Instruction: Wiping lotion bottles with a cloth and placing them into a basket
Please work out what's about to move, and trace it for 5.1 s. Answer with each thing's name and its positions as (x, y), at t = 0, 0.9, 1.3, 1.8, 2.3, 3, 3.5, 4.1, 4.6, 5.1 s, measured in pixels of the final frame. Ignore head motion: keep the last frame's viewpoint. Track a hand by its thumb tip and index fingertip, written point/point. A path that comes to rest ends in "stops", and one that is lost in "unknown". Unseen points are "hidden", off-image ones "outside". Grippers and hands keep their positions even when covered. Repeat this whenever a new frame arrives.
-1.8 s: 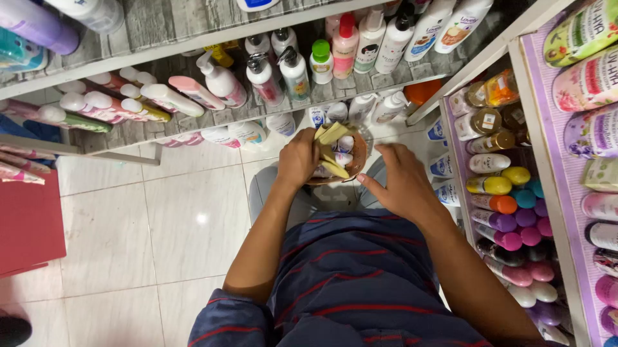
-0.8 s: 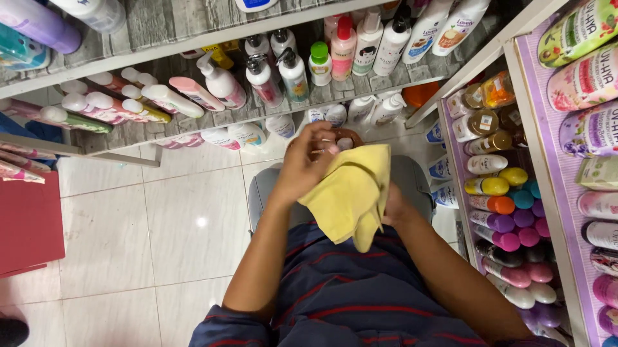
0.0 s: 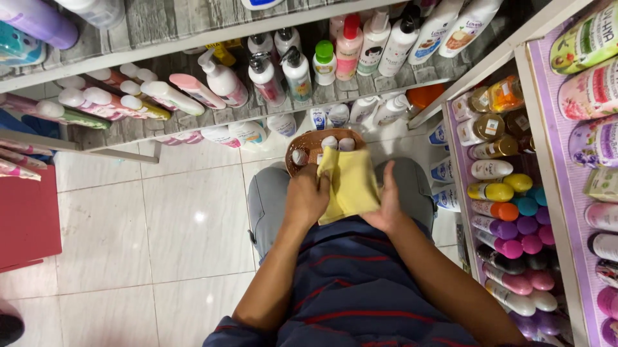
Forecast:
yellow cloth: (348, 184) (359, 168) (363, 195) (380, 182) (379, 186) (380, 189) (408, 146) (351, 196) (355, 205) (357, 191)
white Marina lotion bottle with pink label: (299, 157) (299, 157) (299, 157) hidden hidden (303, 183) (330, 159) (351, 150) (348, 151) (338, 144)
left hand: (325, 172)/(321, 181) (326, 163)/(333, 165) (346, 177)/(351, 179) (306, 163)/(306, 151) (309, 167)/(304, 171) (277, 167)/(297, 162) (306, 145)/(324, 123) (326, 148)/(350, 119) (322, 154)/(346, 125) (319, 158)/(341, 138)
right hand: (393, 163)/(352, 168) (371, 173)/(367, 164) (372, 188)/(365, 187) (389, 179)/(381, 175) (389, 183)/(380, 182) (389, 188)/(375, 184) (404, 163)/(400, 153) (363, 211)/(353, 170) (359, 219)/(353, 180) (354, 204)/(350, 168)

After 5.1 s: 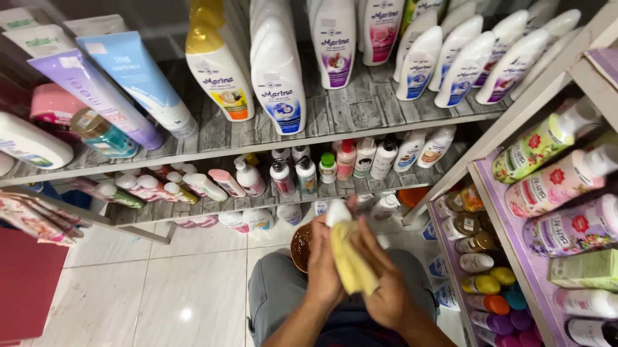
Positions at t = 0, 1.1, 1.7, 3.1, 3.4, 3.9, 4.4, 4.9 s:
yellow cloth: (352, 258) (339, 271) (363, 249) (380, 259) (373, 266) (375, 273) (379, 273) (394, 237)
white Marina lotion bottle with pink label: (339, 220) (325, 225) (338, 246) (348, 236) (344, 238) (359, 236) (363, 240) (373, 253)
left hand: (324, 230)/(341, 217) (307, 229)/(328, 212) (324, 239)/(343, 222) (356, 242)/(351, 221) (355, 246)/(340, 217) (368, 244)/(364, 221) (371, 249)/(366, 221) (370, 261)/(372, 244)
right hand: (350, 271)/(347, 239) (344, 286)/(340, 249) (355, 262)/(352, 217) (365, 266)/(360, 248) (362, 264)/(353, 258) (364, 259)/(354, 267) (365, 261)/(356, 266) (379, 260)/(376, 242)

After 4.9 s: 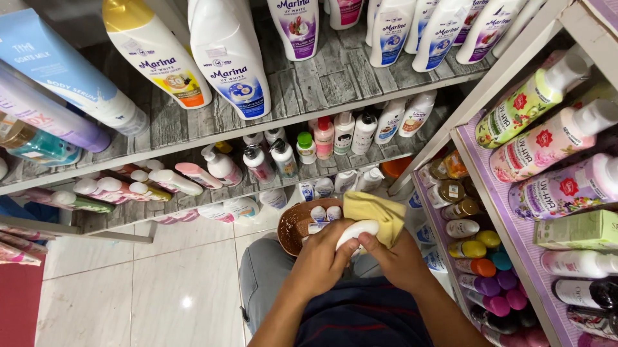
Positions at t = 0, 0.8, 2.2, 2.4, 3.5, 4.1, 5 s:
yellow cloth: (378, 214) (373, 222) (384, 220) (377, 226) (382, 239) stops
white Marina lotion bottle with pink label: (356, 235) (347, 242) (340, 212) (343, 212) (325, 62) (320, 58) (315, 59)
left hand: (355, 243)/(355, 225) (346, 242)/(349, 231) (338, 221)/(336, 199) (346, 219)/(344, 200) (322, 79)/(304, 37) (325, 95)/(291, 53) (314, 89)/(293, 57)
right hand: (364, 239)/(360, 221) (358, 241)/(362, 232) (351, 246)/(361, 222) (354, 236)/(358, 222) (374, 236)/(368, 232) stops

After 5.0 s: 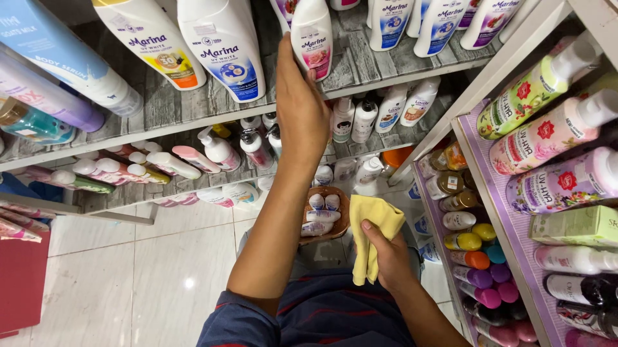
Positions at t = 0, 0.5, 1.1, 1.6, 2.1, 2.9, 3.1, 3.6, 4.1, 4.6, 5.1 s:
yellow cloth: (374, 227) (372, 227) (373, 227) (372, 227) (372, 227) (373, 225) (372, 224) (396, 219) (402, 230) (404, 229) (368, 203)
white Marina lotion bottle with pink label: (317, 229) (317, 229) hidden hidden hidden hidden hidden hidden (323, 217) (327, 221) (343, 214)
left hand: (311, 73)/(288, 37) (336, 112)/(318, 78) (367, 97)/(332, 59) (360, 104)/(310, 71) (362, 107)/(327, 68) (364, 95)/(328, 60) (364, 97)/(331, 61) (296, 196)/(292, 197) (318, 228)/(307, 212) (316, 222)/(314, 224) (326, 225)/(333, 214)
right hand: (367, 227)/(363, 220) (366, 227)/(364, 219) (367, 227)/(364, 220) (367, 227)/(364, 218) (367, 226)/(364, 218) (368, 224)/(366, 215) (368, 223)/(364, 214) (388, 215)/(389, 219) (398, 226)/(397, 226) (398, 227)/(400, 222) (354, 221)/(360, 196)

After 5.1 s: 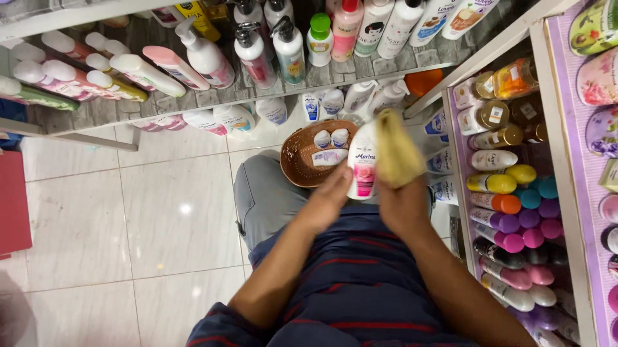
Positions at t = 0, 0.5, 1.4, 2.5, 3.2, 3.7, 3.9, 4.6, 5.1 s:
yellow cloth: (397, 150) (379, 189) (399, 194) (409, 200) stops
white Marina lotion bottle with pink label: (363, 162) (349, 161) (367, 172) (430, 168) (429, 175) (432, 169) stops
left hand: (345, 174)/(349, 161) (352, 192)/(353, 161) (373, 204)/(367, 134) (395, 56)/outside outside outside outside outside outside
right hand: (378, 171)/(388, 142) (361, 205)/(370, 161) (366, 211)/(369, 177) (423, 205)/(400, 175) (424, 207)/(404, 182) (427, 202)/(408, 176) stops

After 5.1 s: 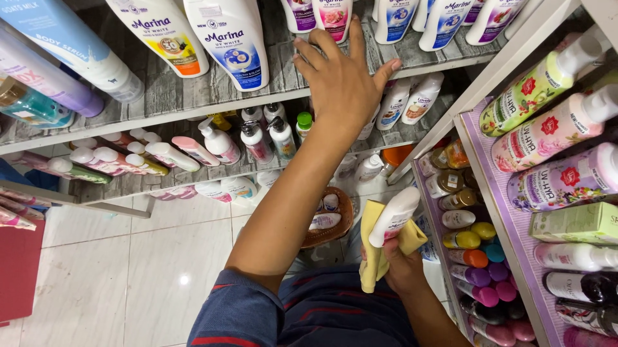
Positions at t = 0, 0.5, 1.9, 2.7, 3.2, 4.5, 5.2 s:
yellow cloth: (382, 246) (389, 237) (387, 227) (386, 228) (386, 228) (418, 237) (403, 226)
white Marina lotion bottle with pink label: (333, 14) outside stops
white Marina lotion bottle with pink label: (394, 217) (397, 201) (346, 27) (346, 29) (345, 28) hidden (362, 39)
white lotion bottle with purple label: (324, 221) (324, 221) (324, 221) (324, 221) (324, 221) (331, 218) (319, 209)
left hand: (396, 56)/(347, 18) (378, 184)/(372, 137) (347, 55)/(327, 21) (361, 57)/(320, 23) (368, 57)/(319, 22) (322, 225)/(323, 212) (320, 224)/(309, 216)
right hand: (391, 244)/(378, 224) (393, 227)/(384, 208) (381, 224)/(376, 223) (379, 224)/(375, 220) (380, 225)/(376, 220) (413, 237)/(412, 235) (400, 227)/(400, 219)

